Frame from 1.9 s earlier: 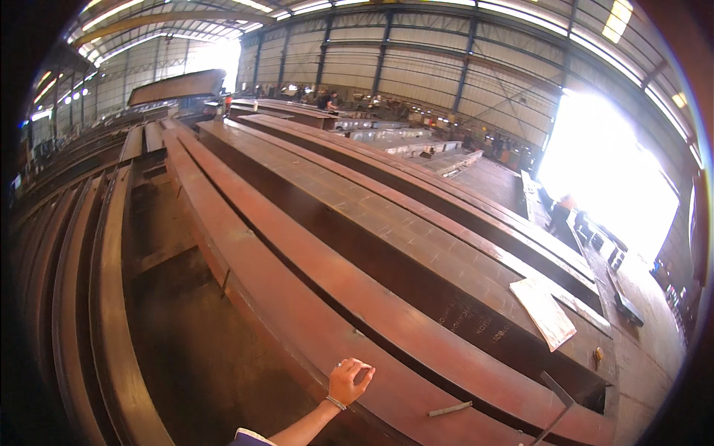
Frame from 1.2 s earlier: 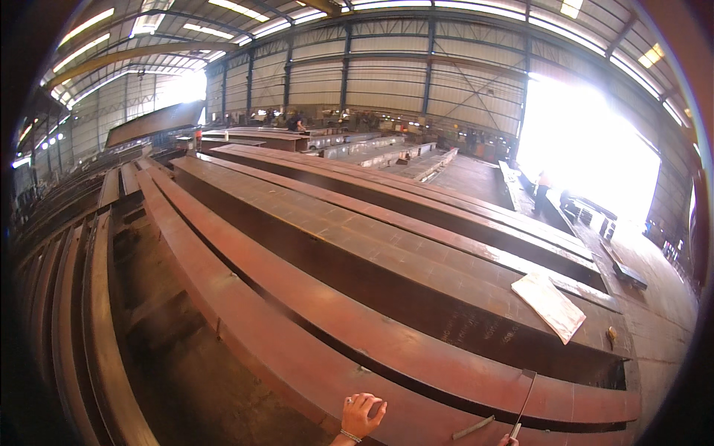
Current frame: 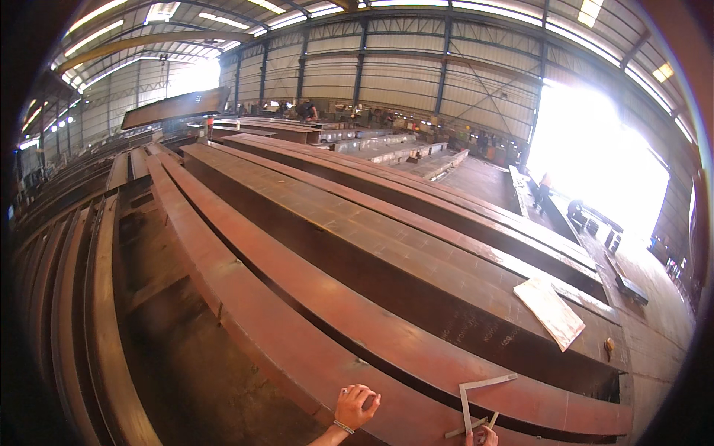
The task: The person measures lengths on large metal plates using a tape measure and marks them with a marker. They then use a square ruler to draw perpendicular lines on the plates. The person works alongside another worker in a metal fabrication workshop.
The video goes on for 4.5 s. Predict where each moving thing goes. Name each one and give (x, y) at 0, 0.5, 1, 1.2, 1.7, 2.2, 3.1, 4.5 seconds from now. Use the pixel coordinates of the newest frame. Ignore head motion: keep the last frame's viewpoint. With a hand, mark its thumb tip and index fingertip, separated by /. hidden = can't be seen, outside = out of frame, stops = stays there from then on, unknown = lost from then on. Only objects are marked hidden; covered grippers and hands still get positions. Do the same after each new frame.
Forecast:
L-shaped metal square ruler: (466, 415) (466, 415) (463, 417) (468, 416) (477, 444) stops
white chalk marker stick: (492, 421) (485, 429) (481, 430) (486, 429) outside outside outside hidden
right hand: (471, 433)/(482, 429) (469, 438)/(479, 432) (468, 438)/(476, 434) (472, 436)/(479, 432) outside outside outside outside

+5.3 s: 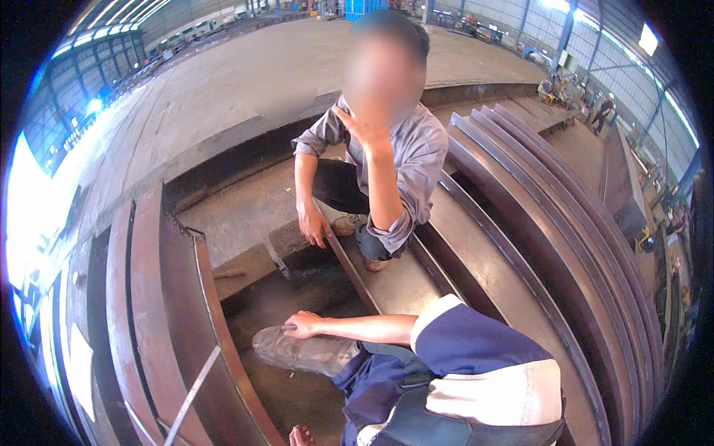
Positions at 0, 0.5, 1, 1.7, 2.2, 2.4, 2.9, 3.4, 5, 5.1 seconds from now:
white chalk marker stick: (289, 327) (291, 351) (255, 413) (284, 410) (287, 404) (292, 406) (290, 418) (287, 414) (274, 407) (274, 406)
left hand: (296, 431)/(297, 425) (335, 430)/(335, 427) (369, 417)/(371, 417) (423, 373)/(402, 386) (408, 360)/(383, 357) (414, 361)/(385, 358) (407, 364)/(390, 367) (380, 368)/(364, 371) (371, 371)/(354, 373) (371, 372)/(354, 373)
right hand: (285, 335)/(286, 327) (297, 354)/(294, 348) (264, 410)/(256, 406) (285, 416)/(285, 412) (289, 411)/(291, 408) (293, 412)/(294, 409) (295, 419)/(292, 416) (290, 415)/(289, 414) (310, 421)/(290, 417) (308, 421)/(289, 417)

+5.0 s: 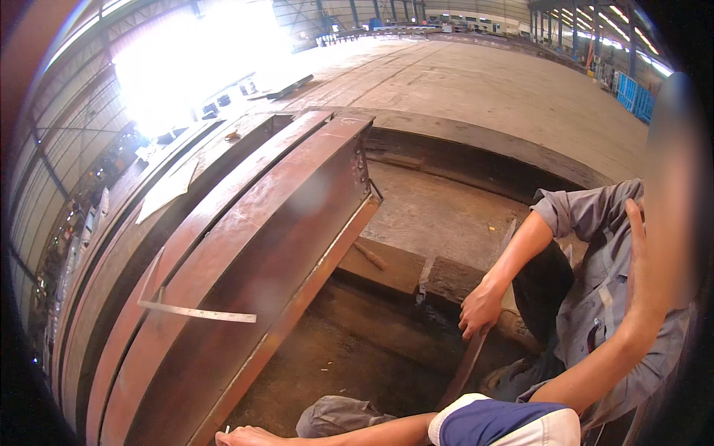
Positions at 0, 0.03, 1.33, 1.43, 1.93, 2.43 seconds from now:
white chalk marker stick: (226, 430) (227, 430) (243, 440) outside outside (233, 445)
right hand: outside outside (232, 430)/(235, 437) (236, 443)/outside outside/(225, 434) outside/(225, 441)

